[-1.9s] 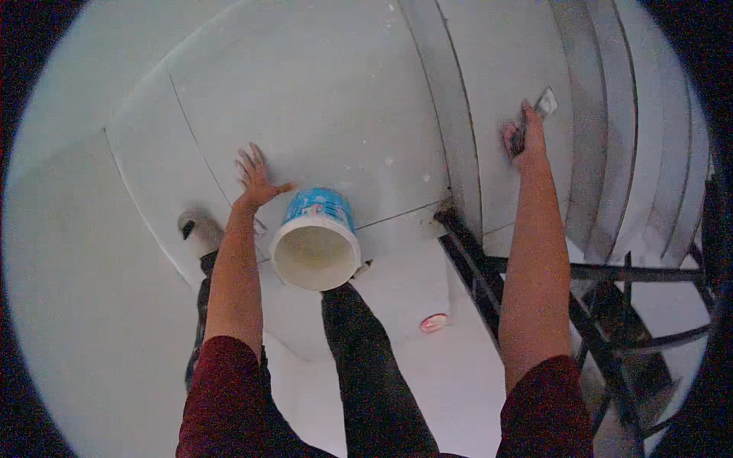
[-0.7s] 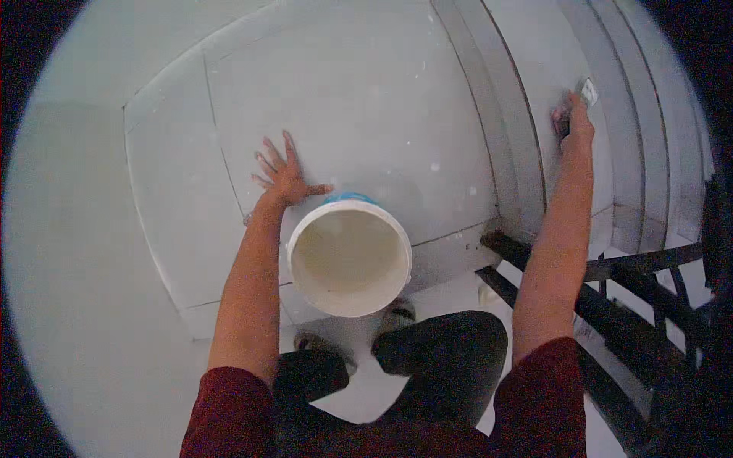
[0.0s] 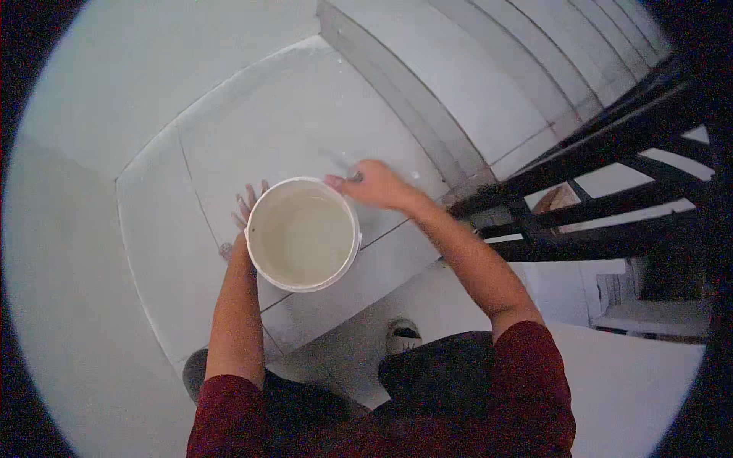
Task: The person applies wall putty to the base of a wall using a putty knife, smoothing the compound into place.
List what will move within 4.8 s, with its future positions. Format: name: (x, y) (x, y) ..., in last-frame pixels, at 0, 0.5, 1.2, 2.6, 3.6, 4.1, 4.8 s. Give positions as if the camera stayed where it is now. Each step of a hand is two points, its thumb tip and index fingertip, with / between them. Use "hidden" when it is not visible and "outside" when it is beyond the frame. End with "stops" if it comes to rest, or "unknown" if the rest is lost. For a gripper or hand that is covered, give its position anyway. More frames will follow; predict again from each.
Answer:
blue and red paint bucket: (302, 235) (299, 233) (363, 67) (484, 24) stops
metal putty knife: (341, 165) (323, 160) (470, 8) (505, 76) (454, 125) (428, 151) (430, 253)
right hand: (328, 184)/(357, 187) (341, 203)/(337, 193) (442, 55)/(437, 59) (480, 94)/(506, 101) (476, 123)/(482, 118) (417, 190)/(432, 158) (448, 282)/(445, 255)

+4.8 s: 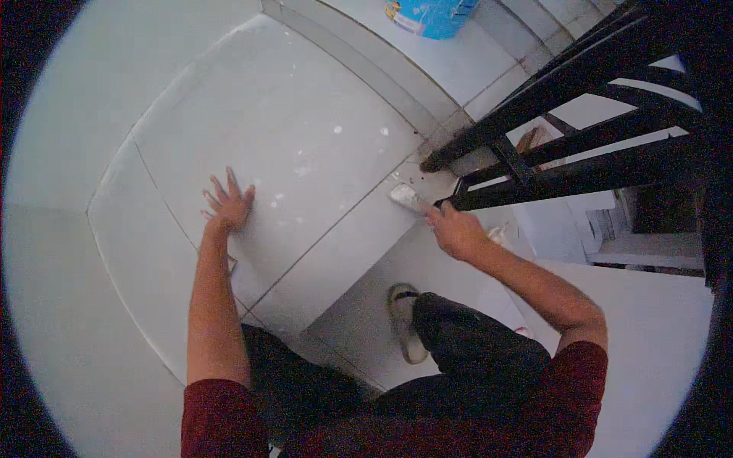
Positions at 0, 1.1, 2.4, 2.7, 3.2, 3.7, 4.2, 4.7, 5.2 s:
metal putty knife: (413, 203) (344, 206) (342, 178) (312, 125) (288, 116) (303, 104) (291, 67) (305, 63) (301, 50)
small grey rag: (231, 264) (248, 239) (158, 198) (160, 203) hidden hidden hidden hidden hidden
left hand: (254, 189)/(227, 169) (241, 246)/(238, 225) (188, 206)/(166, 185) (190, 216)/(170, 193) (193, 217)/(176, 196) (215, 153)/(214, 124) (213, 164)/(214, 136) stops
right hand: (437, 228)/(428, 202) (367, 224)/(366, 204) (365, 196)/(362, 170) (331, 143)/(332, 120) (283, 139)/(303, 131) (304, 118)/(315, 111) (291, 71)/(302, 70) (308, 66)/(318, 66) (302, 53)/(315, 57)

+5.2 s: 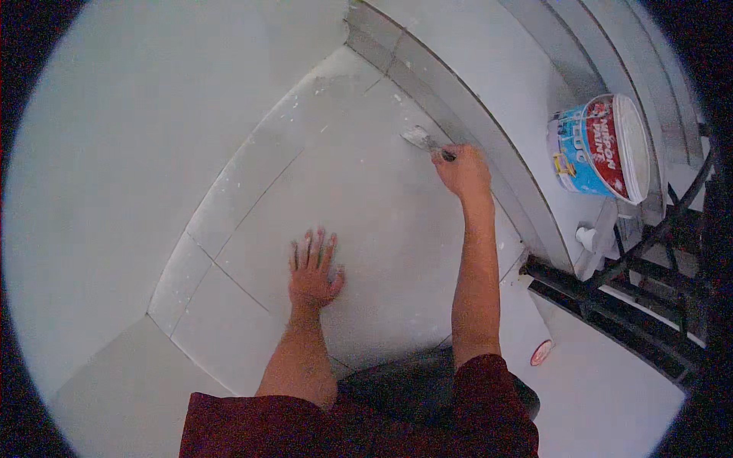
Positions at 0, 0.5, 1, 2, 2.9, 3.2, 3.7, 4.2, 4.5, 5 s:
metal putty knife: (427, 143) (419, 124) (410, 114) (405, 111) (389, 123) (373, 208) (375, 167) (347, 138) (325, 105) (331, 92)
right hand: (434, 155)/(443, 156) (422, 140)/(436, 139) (412, 128)/(430, 130) (409, 127)/(421, 130) (397, 132)/(410, 136) (383, 224)/(386, 206) (376, 193)/(380, 185) (351, 165)/(353, 157) (328, 128)/(335, 123) (329, 114)/(338, 114)

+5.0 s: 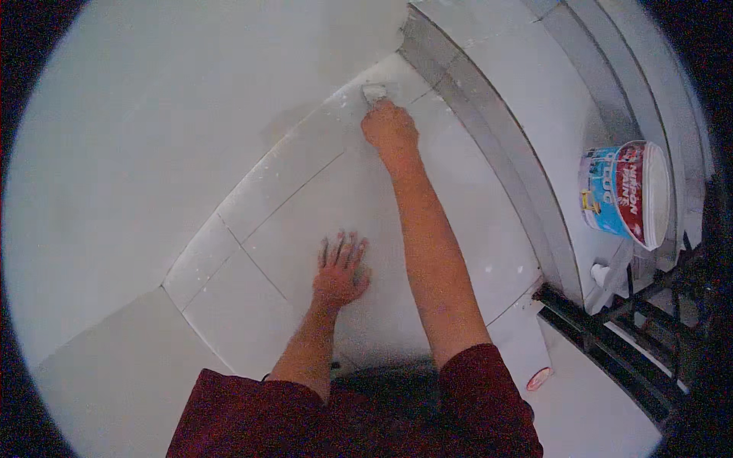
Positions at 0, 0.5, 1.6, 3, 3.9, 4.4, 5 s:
metal putty knife: (376, 95) (377, 104) (350, 101) (418, 205) (401, 96) (382, 98) (412, 158)
right hand: (371, 117)/(379, 117) (374, 126)/(382, 125) (343, 129)/(351, 131) (423, 228)/(436, 220) (403, 113)/(422, 118) (384, 115)/(403, 119) (415, 174)/(421, 176)

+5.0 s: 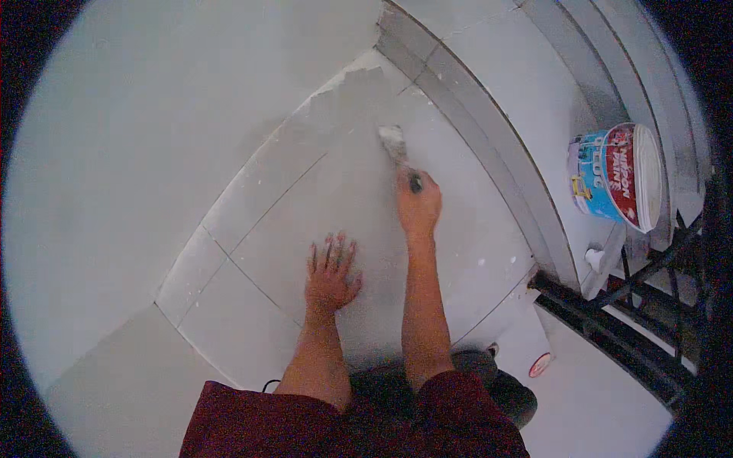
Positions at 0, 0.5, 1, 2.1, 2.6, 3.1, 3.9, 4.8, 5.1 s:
metal putty knife: (400, 155) (451, 136) (383, 90) (464, 137) (470, 131) (469, 131) (463, 131) (461, 134) (462, 137)
right hand: (404, 170)/(410, 172) (457, 153)/(466, 154) (399, 115)/(409, 116) (459, 171)/(469, 166) (463, 163)/(475, 154) (459, 163)/(470, 157) (456, 161)/(469, 153) stops

